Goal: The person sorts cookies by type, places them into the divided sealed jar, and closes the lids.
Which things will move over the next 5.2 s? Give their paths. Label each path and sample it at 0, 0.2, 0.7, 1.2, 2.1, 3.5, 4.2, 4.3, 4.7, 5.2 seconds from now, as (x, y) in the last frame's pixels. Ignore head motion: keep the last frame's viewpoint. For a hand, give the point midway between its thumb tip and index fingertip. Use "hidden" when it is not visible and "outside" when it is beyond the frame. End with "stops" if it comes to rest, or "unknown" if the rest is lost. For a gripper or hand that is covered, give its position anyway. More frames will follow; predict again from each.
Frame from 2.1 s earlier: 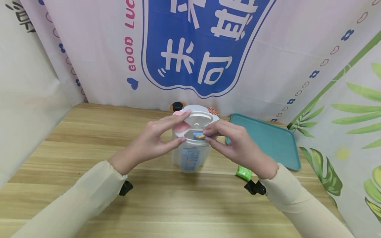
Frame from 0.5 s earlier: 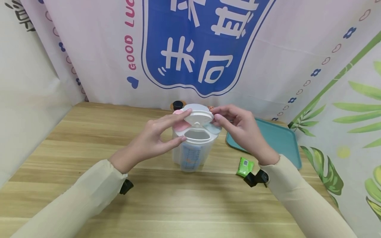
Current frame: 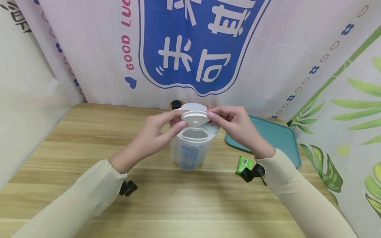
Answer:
blue cookie packet: (189, 156) (189, 156) (189, 156) (189, 156) (189, 156) (189, 156) (190, 158) (189, 158) (179, 154) (176, 151)
left hand: (182, 120) (181, 118) (183, 122) (182, 131) (181, 135) (158, 135) (166, 151) (166, 150) (164, 139) (163, 127)
right hand: (201, 116) (201, 118) (202, 123) (201, 134) (202, 142) (212, 116) (206, 120) (207, 120) (210, 127) (212, 138)

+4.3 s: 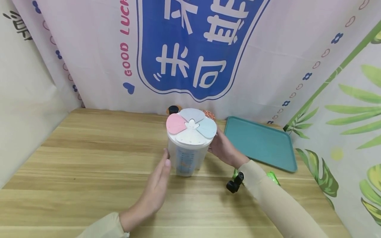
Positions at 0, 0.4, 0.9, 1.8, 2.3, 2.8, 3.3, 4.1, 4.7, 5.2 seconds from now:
blue cookie packet: (185, 162) (176, 158) (173, 155) stops
left hand: (162, 154) (161, 143) (160, 131) (162, 125) (160, 112) (177, 137) (176, 140) (177, 134) (177, 130) (179, 131)
right hand: (203, 124) (206, 131) (209, 142) (210, 150) (220, 134) (198, 139) (198, 143) (198, 131) (198, 123) (198, 120)

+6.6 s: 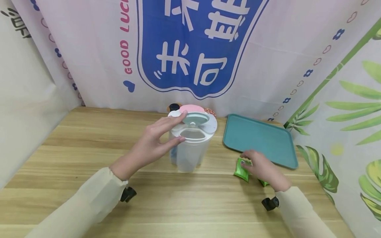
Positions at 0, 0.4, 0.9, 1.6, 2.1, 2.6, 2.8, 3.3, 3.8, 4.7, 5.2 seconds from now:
green cookie packet: (242, 170) (243, 170) (243, 170) (242, 169) (240, 163) (233, 142) (230, 135) (213, 120) (199, 129) (188, 163) (188, 163)
right hand: (234, 161) (236, 164) (236, 164) (234, 161) (233, 155) (229, 136) (227, 128) (215, 114) (199, 124) (192, 137) (193, 137)

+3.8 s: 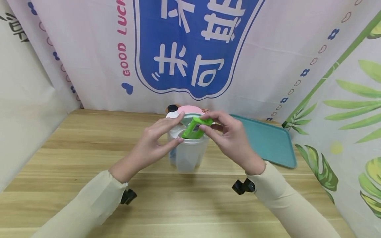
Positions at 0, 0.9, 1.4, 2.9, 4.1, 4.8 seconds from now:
green cookie packet: (196, 129) (186, 163) stops
right hand: (197, 125) (190, 137) (191, 137) (266, 165) (263, 174) (261, 170)

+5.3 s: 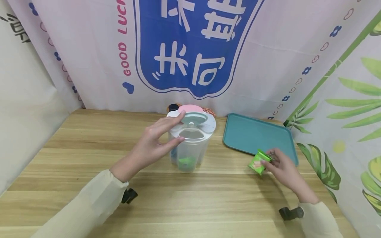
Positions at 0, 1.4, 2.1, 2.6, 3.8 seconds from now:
green cookie packet: (260, 163) (210, 122) (197, 133) (192, 136) (188, 155)
right hand: (257, 158) (211, 121) (196, 136) (192, 138) (195, 136)

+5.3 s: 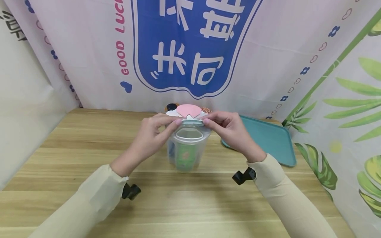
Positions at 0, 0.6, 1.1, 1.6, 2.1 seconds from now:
left hand: (177, 122) (177, 129) (177, 131) stops
right hand: (197, 123) (196, 129) (197, 134) (197, 136) (197, 138)

